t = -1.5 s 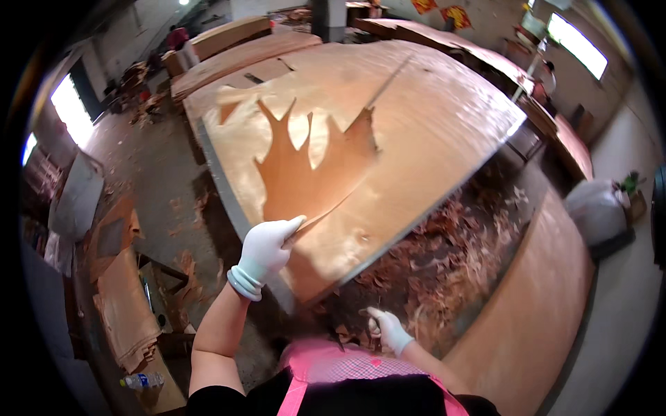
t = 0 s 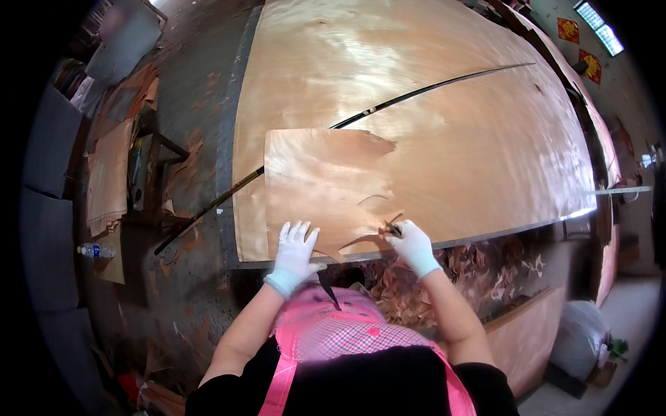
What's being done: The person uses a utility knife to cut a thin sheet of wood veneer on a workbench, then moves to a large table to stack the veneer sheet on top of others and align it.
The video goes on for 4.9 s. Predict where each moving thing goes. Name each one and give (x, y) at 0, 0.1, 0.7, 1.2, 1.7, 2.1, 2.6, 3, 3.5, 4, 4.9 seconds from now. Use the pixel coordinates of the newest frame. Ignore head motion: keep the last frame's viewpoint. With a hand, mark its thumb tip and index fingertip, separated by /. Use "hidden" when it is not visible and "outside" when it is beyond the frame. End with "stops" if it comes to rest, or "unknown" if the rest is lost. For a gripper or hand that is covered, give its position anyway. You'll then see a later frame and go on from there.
small jagged veneer sheet: (325, 187) (324, 187) (321, 189) (320, 185) (325, 183) (322, 182) (323, 183) (321, 185) (325, 185) (325, 183) (332, 96)
utility knife: (391, 229) (397, 221) (400, 244) (351, 241) (354, 250) (371, 221) (375, 240) (390, 236) (357, 246) (354, 242) (351, 243)
left hand: (320, 257)/(317, 233) (313, 251)/(312, 230) (304, 255)/(302, 243) (325, 240)/(314, 221) (332, 234)/(310, 219) (340, 235)/(306, 219) (341, 236)/(303, 220) (338, 236)/(301, 221) (289, 237)/(254, 234) (268, 216)/(257, 203) (268, 233)/(259, 220)
right hand: (388, 235)/(393, 231) (389, 227)/(391, 226) (395, 251)/(400, 251) (358, 252)/(353, 236) (371, 255)/(355, 237) (386, 216)/(363, 220) (393, 245)/(372, 226) (386, 236)/(380, 212) (351, 254)/(357, 241) (364, 252)/(354, 234) (348, 249)/(348, 238)

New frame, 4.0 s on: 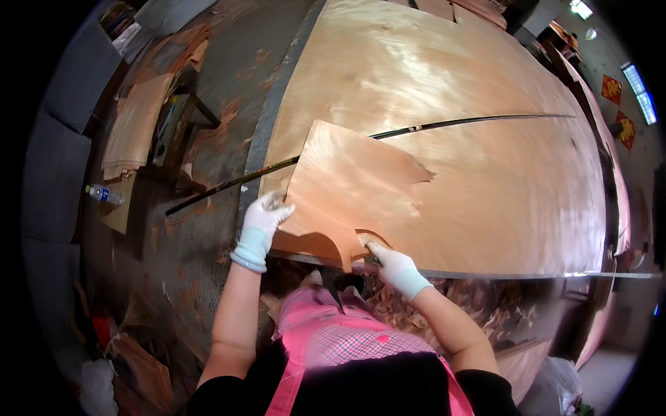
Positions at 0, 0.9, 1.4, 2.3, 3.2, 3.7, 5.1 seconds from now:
small jagged veneer sheet: (352, 187) (378, 105) stops
utility knife: (369, 253) (367, 253) (398, 237) (580, 275) (542, 289) (511, 290) (405, 244)
long white tape strip: (619, 275) (619, 275) (626, 276) (635, 277) (626, 278) (620, 266) (620, 266)
short white tape piece: hidden hidden hidden hidden hidden (518, 251) (353, 236)
left hand: (292, 207)/(283, 191) (285, 223)/(279, 208) (320, 223)/(323, 210) (422, 247)/(427, 238) (554, 279)/(556, 259) (525, 244)/(518, 247) (355, 244)/(353, 250)
right hand: (377, 264)/(371, 244) (363, 258)/(365, 247) (397, 245)/(398, 224) (592, 266)/(588, 260) (536, 276)/(533, 283) (507, 290)/(504, 277) (372, 265)/(362, 239)

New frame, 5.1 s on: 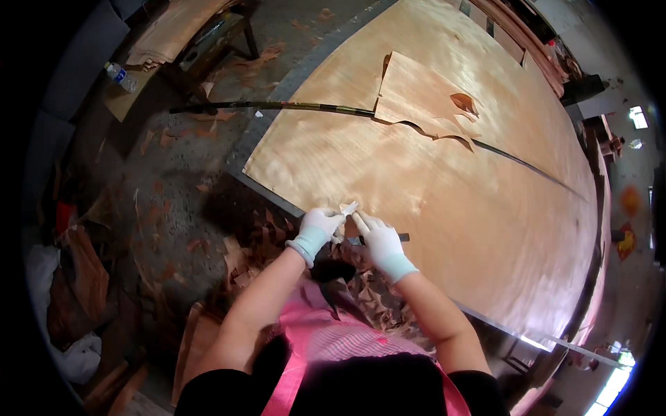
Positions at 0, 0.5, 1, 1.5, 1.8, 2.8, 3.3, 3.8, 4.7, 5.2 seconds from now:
small jagged veneer sheet: (425, 99) (425, 99) (425, 99) (425, 99) (425, 99) (425, 99) (425, 99) (421, 99) (421, 80) (413, 112)
utility knife: (395, 238) (394, 231) (351, 282) (409, 264) (393, 267) (406, 300) (464, 288) (467, 286) (468, 289) (467, 345)
long dark tapered rod: (468, 139) (468, 139) (468, 139) (468, 139) (468, 139) (468, 139) (468, 139) (468, 139) (445, 119) (463, 144)
large veneer sheet: (463, 187) (463, 187) (463, 187) (463, 187) (463, 187) (500, 202) (497, 177) (494, 176) (498, 180) (501, 224)
short white tape piece: hidden (332, 232) (363, 228) (364, 230) (365, 230) hidden hidden hidden hidden hidden
left hand: (347, 216)/(342, 222) (328, 233)/(321, 237) (352, 236)/(355, 233) (364, 228)/(348, 222) (329, 241)/(318, 229) (368, 250)/(378, 230) (424, 176)/(427, 163) (402, 118)/(393, 103) (372, 102)/(370, 90) (350, 119)/(352, 111)
right hand: (353, 245)/(356, 215) (353, 241)/(339, 215) (359, 285)/(348, 261) (382, 258)/(376, 227) (390, 271)/(394, 246) (417, 292)/(404, 286) (460, 276)/(452, 277) (466, 274)/(459, 276) (465, 277)/(459, 280) (465, 336)/(462, 336)

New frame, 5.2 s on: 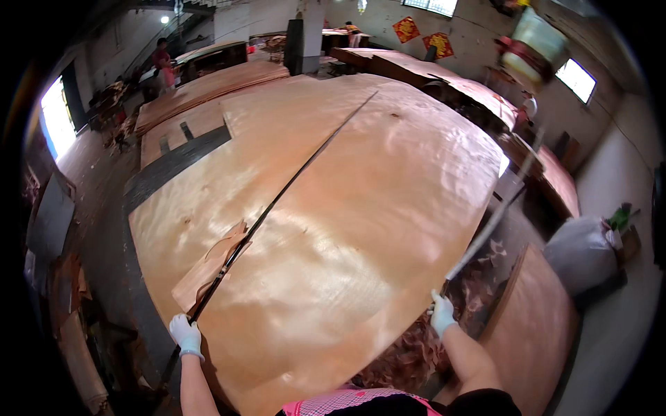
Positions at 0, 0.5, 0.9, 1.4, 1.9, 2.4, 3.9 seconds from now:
small jagged veneer sheet: (208, 268) (211, 324) (217, 315) (210, 304) (205, 305) (232, 315) (238, 353)
utility knife: (444, 288) (422, 326) (403, 356) (362, 343) (359, 323) (398, 323) (292, 364)
long dark tapered rod: (245, 241) (253, 289) (253, 289) (248, 279) (244, 291) (263, 292) (301, 319)
large veneer sheet: (333, 224) (353, 263) (360, 268) (324, 254) (333, 248) (343, 256) (293, 257)
left hand: (194, 325)/(188, 321) (200, 381)/(192, 377) (198, 365)/(181, 355) (192, 345)/(182, 333) (204, 369)/(198, 368) (221, 371)/(214, 368) (228, 368)/(213, 347)
right hand: (433, 290)/(433, 292) (414, 382)/(413, 388) (392, 359)/(391, 365) (365, 319)/(356, 333) (351, 320)/(348, 334) (393, 320)/(388, 329) (298, 368)/(285, 359)

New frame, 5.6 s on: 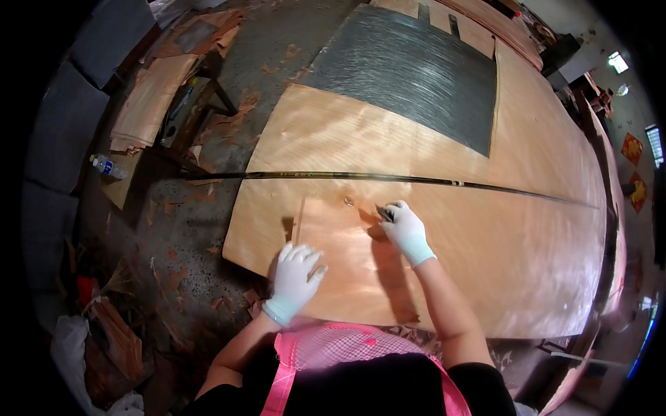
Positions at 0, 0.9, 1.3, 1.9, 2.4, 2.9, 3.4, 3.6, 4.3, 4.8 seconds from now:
small jagged veneer sheet: (349, 260) (363, 248) (365, 246) (360, 246) (359, 248) (364, 258) (352, 264) (353, 263) (342, 262) (348, 265)
utility knife: (385, 213) (340, 206) (369, 209) (351, 192) (383, 198) (452, 193) (366, 206) stops
narrow wavy veneer offcut: hidden hidden hidden hidden hidden (440, 177) (436, 228) stops
left hand: (325, 270)/(321, 258) (325, 203)/(322, 184) (340, 204)/(322, 186) (341, 204)/(317, 186) (340, 205)/(317, 185) (342, 202)/(312, 173) (339, 198)/(309, 172) (339, 219)/(327, 189) (328, 206)/(313, 183) (309, 273)/(304, 248)
right hand: (383, 219)/(384, 215) (348, 221)/(349, 199) (388, 217)/(367, 208) (366, 204)/(344, 191) (389, 210)/(388, 188) (442, 199)/(446, 189) (371, 212)/(358, 201) (374, 210)/(362, 206) stops

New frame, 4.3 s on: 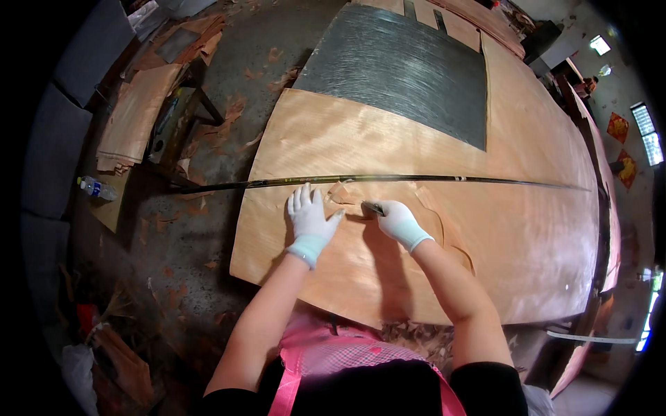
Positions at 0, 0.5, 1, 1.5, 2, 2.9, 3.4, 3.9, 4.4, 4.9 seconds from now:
small jagged veneer sheet: (354, 268) (360, 270) (358, 276) (372, 291) (392, 282) hidden hidden hidden hidden hidden
utility knife: (373, 209) (370, 210) (371, 212) (376, 227) (427, 289) (552, 348) (559, 332) (499, 332) (477, 298) (386, 231)
long white tape strip: (593, 338) (593, 338) (593, 338) (593, 338) (593, 338) (593, 338) (616, 349) (613, 328) (585, 298) hidden
short white tape piece: hidden hidden hidden hidden hidden hidden hidden hidden (462, 293) (349, 252)
left hand: (334, 213)/(317, 190) (322, 282)/(314, 258) (308, 317)/(319, 303) (342, 323)/(351, 314) (325, 271)/(312, 244) (444, 284)/(453, 261) (480, 299)/(486, 287) (512, 321)/(512, 315) (459, 300)/(453, 301) (346, 263)/(351, 265)
right hand: (378, 214)/(368, 210) (377, 216)/(367, 211) (379, 219)/(366, 210) (375, 238)/(366, 223) (426, 298)/(425, 291) (557, 342)/(551, 339) (559, 321)/(560, 324) (493, 327)/(495, 324) (471, 301)/(471, 284) (393, 234)/(379, 219)

